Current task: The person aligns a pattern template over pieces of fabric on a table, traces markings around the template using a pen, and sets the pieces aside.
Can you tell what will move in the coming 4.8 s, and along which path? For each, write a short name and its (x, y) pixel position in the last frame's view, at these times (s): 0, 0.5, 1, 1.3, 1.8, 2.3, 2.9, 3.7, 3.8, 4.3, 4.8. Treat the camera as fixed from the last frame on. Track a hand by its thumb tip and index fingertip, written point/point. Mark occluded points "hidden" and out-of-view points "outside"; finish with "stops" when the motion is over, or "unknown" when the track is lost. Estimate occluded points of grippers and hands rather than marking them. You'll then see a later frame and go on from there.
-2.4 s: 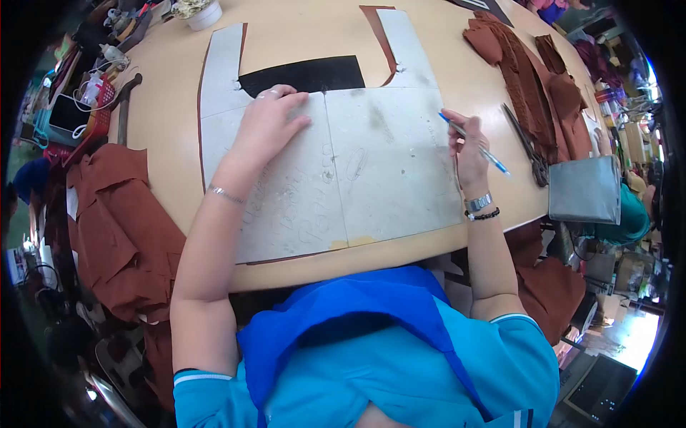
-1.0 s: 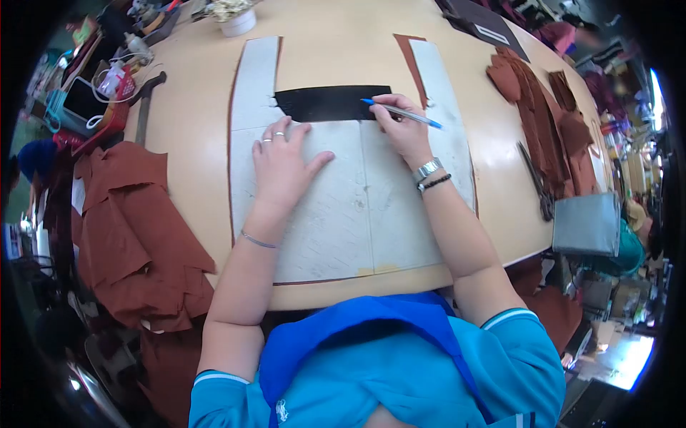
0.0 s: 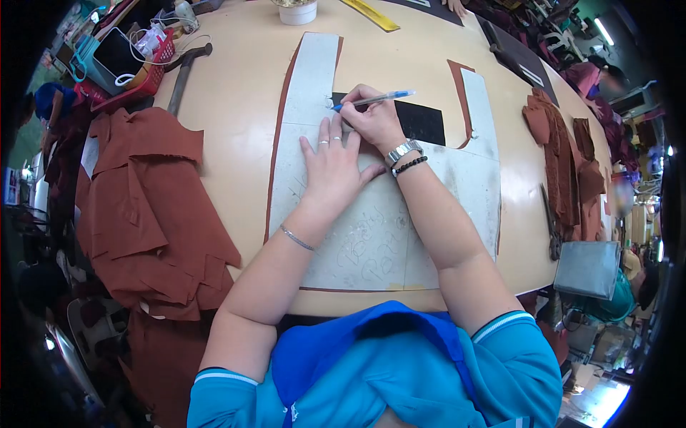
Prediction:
blue ballpoint pen: (374, 100) (437, 102) (501, 146) (501, 146) (509, 136) (370, 89) (370, 91) (511, 242) (518, 237) (564, 284) (510, 238)
pale gray pattern template: (391, 219) (395, 210) (398, 207) (397, 207) (395, 207) (380, 216) (384, 220) (392, 211) (390, 211) (482, 169) (542, 183)
brown fabric panel: (458, 88) (458, 88) (458, 88) (458, 88) (458, 88) (458, 88) (458, 88) (458, 88) (458, 88) (321, 206) (359, 194)
right hand: (345, 106)/(346, 105) (408, 96)/(407, 92) (481, 137)/(480, 139) (479, 137)/(479, 139) (489, 121)/(486, 119) (340, 100)/(344, 100) (340, 102)/(344, 101) (505, 223)/(505, 216) (509, 219)/(507, 213) (569, 250)/(570, 241) (499, 225)/(521, 206)

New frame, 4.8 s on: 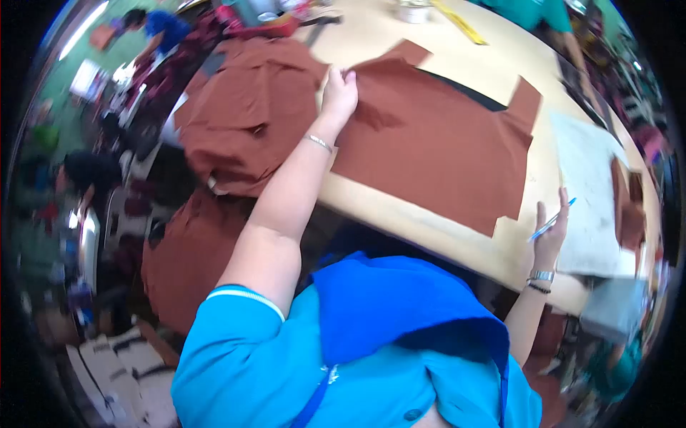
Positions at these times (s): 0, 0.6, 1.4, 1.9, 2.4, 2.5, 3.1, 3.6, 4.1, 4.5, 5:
blue ballpoint pen: (552, 220) (513, 211) (512, 211) (512, 210) (489, 167) (498, 172) hidden hidden (548, 201) (537, 261) (591, 288)
brown fabric panel: (434, 144) (183, 230) (216, 260) stops
brown fabric panel: (252, 107) (252, 107) (254, 108) (261, 106) (458, 131) (455, 129) (512, 129) outside (472, 115) (458, 162) (461, 164)
left hand: (351, 71)/(342, 71) (125, 273)/(127, 268) (261, 135)/(257, 98) (268, 88)/(264, 85) (502, 97)/(486, 85) (499, 120)/(483, 91) (383, 10)/(386, 7) unknown
right hand: (544, 204)/(564, 190) (502, 198)/(509, 180) (503, 202)/(510, 184) (501, 202)/(513, 184) (462, 162)/(491, 131) (484, 159)/(493, 146) (650, 162)/(649, 155) unknown

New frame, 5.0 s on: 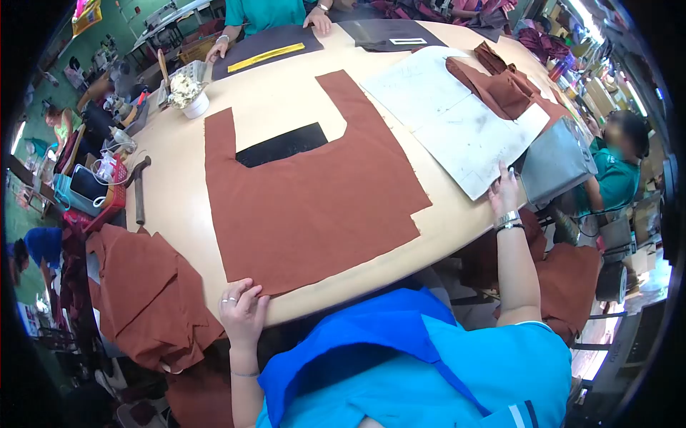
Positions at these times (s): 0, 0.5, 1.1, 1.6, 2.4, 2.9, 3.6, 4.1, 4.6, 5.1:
blue ballpoint pen: (513, 180) (503, 162) (476, 123) (437, 183) (427, 176) (425, 172) (439, 182) stops
pale gray pattern template: (461, 118) (460, 42) (321, 174) (321, 211) (316, 202) stops
brown fabric panel: (316, 203) (340, 271) stops
left hand: (263, 298)/(258, 290) (240, 270)/(241, 267) (211, 212)/(214, 201) (230, 234)/(215, 222) stops
right hand: (499, 160)/(500, 160) (513, 35)/(504, 31) (427, 122)/(414, 102) (410, 190)/(418, 168) (404, 182)/(410, 160) (406, 181)/(411, 161) (414, 179)/(417, 166) stops

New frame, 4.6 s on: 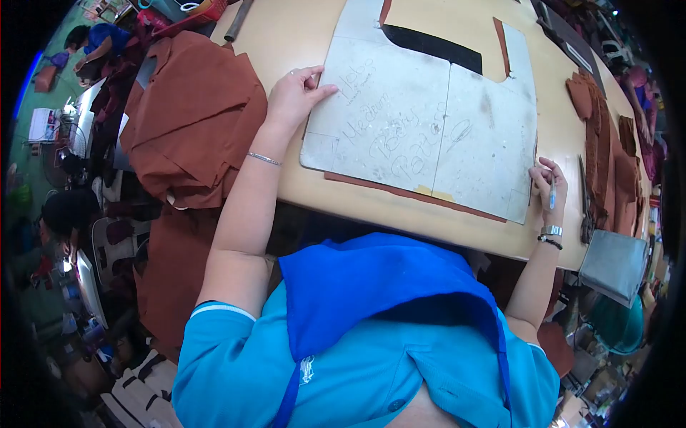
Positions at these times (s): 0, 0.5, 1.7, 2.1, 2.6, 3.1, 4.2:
blue ballpoint pen: (552, 193) (551, 195) (565, 188) (527, 129) (494, 77) (484, 79) (419, 26)
left hand: (332, 91)/(318, 70) (334, 90)/(318, 70) (370, 69)/(364, 52) (434, 73)/(436, 57) (434, 78)/(437, 60) (420, 81)/(418, 68) (413, 84)/(394, 43)
right hand: (532, 169)/(539, 160) (533, 170)/(539, 162) (558, 149)/(548, 144) (510, 107)/(508, 97) (470, 66)/(472, 67) (462, 68)/(464, 71) (393, 27)/(396, 29)

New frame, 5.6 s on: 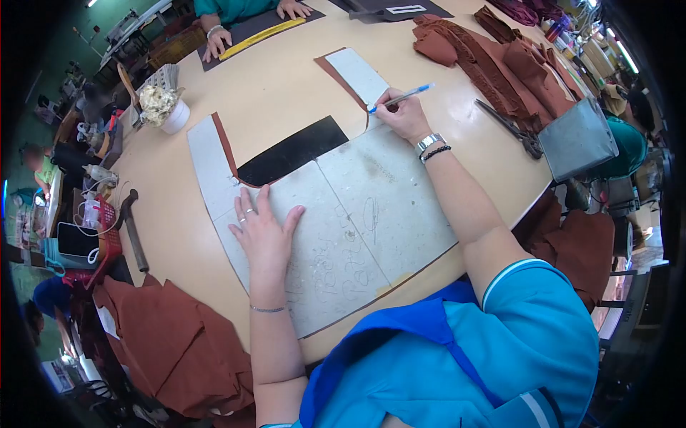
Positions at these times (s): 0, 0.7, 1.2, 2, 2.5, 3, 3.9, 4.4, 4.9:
blue ballpoint pen: (401, 97) (464, 166) (544, 163) (420, 192) (422, 188) (420, 193) (419, 198) (394, 270) (419, 294)
pale gray pattern template: (345, 219) (354, 225) (387, 161) (468, 98) stops
brown fabric panel: (341, 80) (341, 80) (242, 205) (192, 357) outside outside outside stops
brown fabric panel: (171, 342) (171, 342) (171, 342) (171, 342) (171, 342) (171, 342) (174, 347) (188, 379) (335, 281)
left hand: (300, 210)/(262, 190) (285, 248)/(255, 224) (251, 248)/(215, 244) outside/(154, 426) outside outside (213, 394)/(204, 383) (237, 331)/(236, 332) (370, 342)/(363, 343)
right hand: (378, 107)/(380, 109) (447, 162)/(451, 146) (516, 144)/(513, 128) (400, 193)/(394, 170) (401, 189)/(395, 168) (402, 195)/(395, 171) (402, 198)/(397, 177) (359, 293)/(344, 256) (408, 305)/(388, 313)

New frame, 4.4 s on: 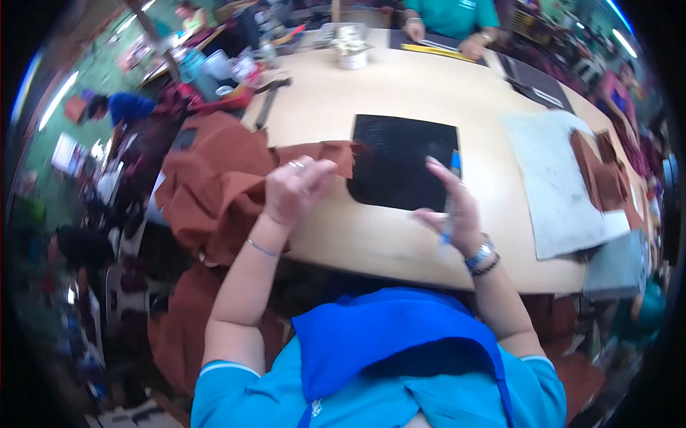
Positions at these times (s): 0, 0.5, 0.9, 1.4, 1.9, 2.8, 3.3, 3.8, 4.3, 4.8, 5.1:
blue ballpoint pen: (451, 198) (459, 214) (551, 228) (561, 220) (619, 209) (575, 69) (503, 190) (537, 239) (576, 244) (612, 249) (619, 258)
pale gray pattern template: (557, 187) (557, 187) (557, 187) (557, 187) (557, 187) (557, 187) (557, 187) (557, 187) (554, 182) (577, 178) (602, 179)
brown fabric panel: (236, 193) (410, 191) (451, 218) (465, 220) (488, 242) (462, 16) (426, 137) (428, 185) (428, 184) (427, 188) (425, 192)
left hand: (326, 173)/(330, 168) (406, 233)/(403, 227) (357, 207)/(362, 201) (438, 270)/(442, 192) (400, 234)/(390, 220) outside (365, 171)/(365, 167) (357, 232)/(358, 229) (355, 184)/(350, 179) (364, 102)/(359, 101) (364, 101)/(354, 100)
right hand: (421, 201)/(431, 167) (446, 225)/(438, 204) (525, 226)/(527, 211) (528, 216)/(529, 199) (605, 226)/(596, 213) (566, 46)/(561, 36) (497, 189)/(494, 176) (524, 230)/(534, 221) (581, 230)/(583, 233) (610, 214)/(613, 208) (622, 215)/(626, 207)

